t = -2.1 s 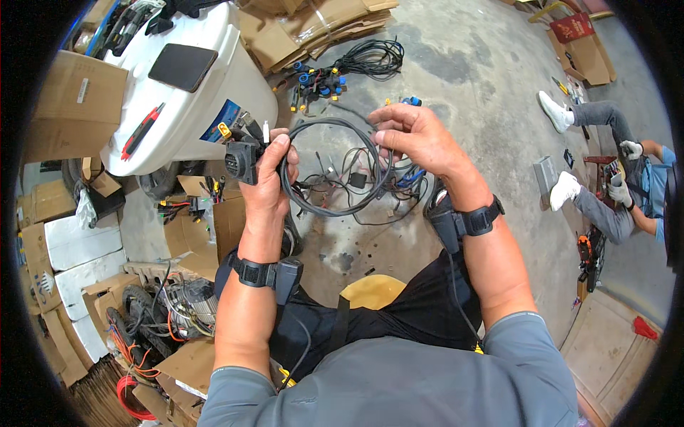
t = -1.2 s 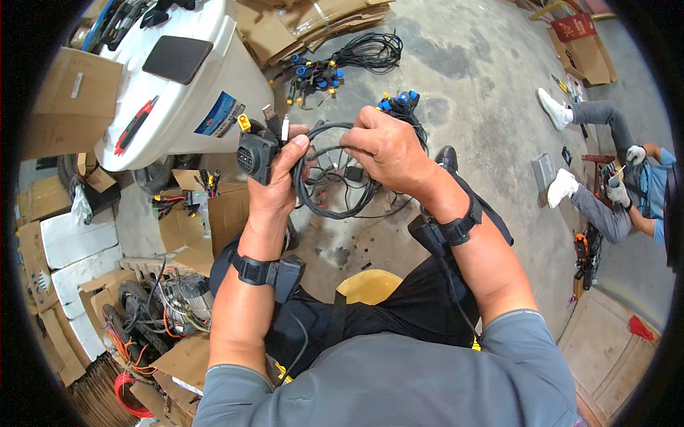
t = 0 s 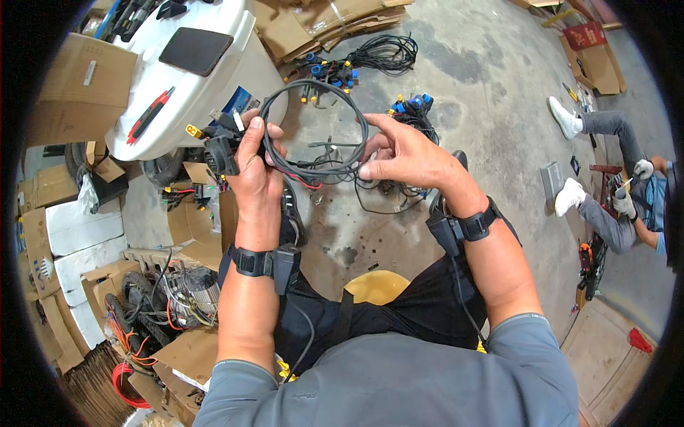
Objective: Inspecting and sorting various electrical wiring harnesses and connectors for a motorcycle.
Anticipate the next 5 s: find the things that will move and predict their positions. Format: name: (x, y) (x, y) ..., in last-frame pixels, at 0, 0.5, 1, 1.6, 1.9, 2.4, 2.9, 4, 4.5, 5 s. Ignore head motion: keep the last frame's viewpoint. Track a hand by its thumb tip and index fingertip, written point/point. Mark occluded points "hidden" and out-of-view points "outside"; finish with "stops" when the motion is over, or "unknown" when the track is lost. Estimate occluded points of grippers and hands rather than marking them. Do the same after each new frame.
wiring harness with black socket, yellow plug and coiled grey cable: (223, 152) (234, 150) (256, 150) (237, 149) (212, 153) (199, 160) (200, 160) (273, 156) (263, 154) (261, 149)
left hand: (255, 122)/(256, 113) (263, 119)/(258, 113) (302, 128)/(301, 117) (280, 125)/(282, 115) (247, 121)/(247, 111) (220, 127)/(216, 124) (220, 125)/(215, 122) (324, 143)/(325, 138) (316, 146)/(320, 124) (306, 141)/(310, 118)
right hand: (365, 164)/(362, 131) (391, 137)/(388, 128) (385, 140)/(377, 102) (370, 147)/(367, 132) (390, 127)/(384, 125) (401, 158)/(389, 164) (409, 187)/(396, 184) (390, 142)/(390, 131) (391, 144)/(393, 130) (396, 144)/(396, 143)

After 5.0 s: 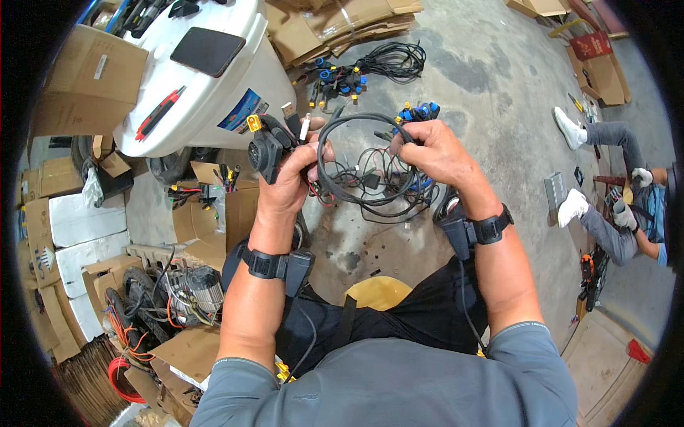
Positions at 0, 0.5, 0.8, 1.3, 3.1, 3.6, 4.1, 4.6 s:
wiring harness with black socket, yellow plug and coiled grey cable: (268, 153) (243, 151) (242, 152) (222, 152) (276, 154) (269, 147) (282, 148) (302, 150)
left hand: (313, 146)/(317, 123) (285, 135)/(284, 116) (281, 134)/(280, 115) (258, 129)/(253, 116) (317, 139)/(312, 116) (307, 134)/(300, 116) (319, 138)/(303, 118) (334, 146)/(325, 127)
right hand: (402, 151)/(401, 150) (432, 120)/(432, 123) (442, 128)/(445, 123) (483, 107)/(483, 102) (396, 151)/(384, 108) (397, 154)/(385, 140) (400, 148)/(386, 127) (404, 129)/(401, 113)

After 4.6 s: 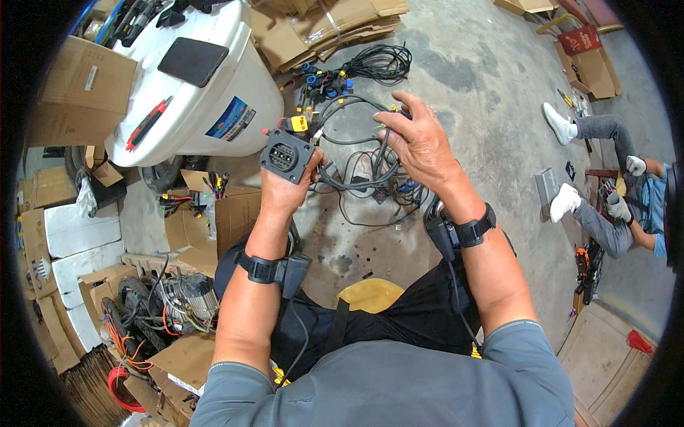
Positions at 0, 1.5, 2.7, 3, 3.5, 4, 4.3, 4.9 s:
wiring harness with black socket, yellow plug and coiled grey cable: (287, 156) (255, 153) (293, 163) (300, 163) (302, 165) (301, 161) (293, 158) (286, 157)
left hand: (318, 151)/(310, 132) (291, 139)/(285, 130) (335, 164)/(332, 146) (341, 171)/(329, 152) (344, 176)/(335, 163) (345, 165)/(342, 165) (335, 157)/(334, 151) (329, 151)/(325, 150)
right hand: (387, 131)/(384, 115) (503, 88)/(494, 85) (368, 149)/(365, 134) (374, 149)/(368, 135) (375, 148)/(369, 137) (353, 158)/(353, 158) (362, 144)/(363, 151) (353, 162)/(349, 152)

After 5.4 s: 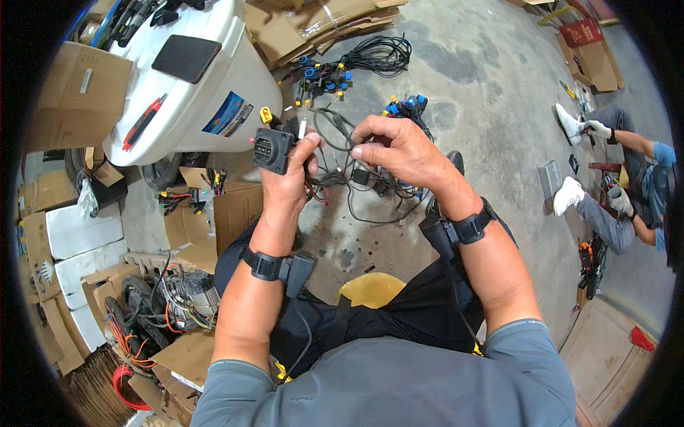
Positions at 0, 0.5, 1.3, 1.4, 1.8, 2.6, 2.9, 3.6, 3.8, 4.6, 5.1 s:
wiring harness with black socket, yellow plug and coiled grey cable: (274, 149) (281, 144) (285, 146) (285, 146) (297, 150) (297, 151) (300, 163) (259, 146) (261, 150) (273, 161) (287, 167)
left hand: (316, 136)/(312, 132) (318, 143)/(318, 139) (328, 150)/(326, 143) (328, 149)/(327, 142) (337, 154)/(328, 150) (332, 149)/(319, 151) (340, 157)/(325, 160) (296, 131)/(296, 134) (301, 135)/(295, 134) (313, 158)/(308, 155) (322, 165)/(313, 147)
right hand: (358, 152)/(356, 147) (366, 162)/(361, 156) (372, 156)/(370, 139) (372, 157)/(369, 141) (374, 150)/(377, 138) (364, 140)/(363, 132) (365, 132)/(354, 125) (426, 87)/(419, 80) (389, 119)/(383, 100) (372, 147)/(357, 134) (358, 123)/(342, 123)

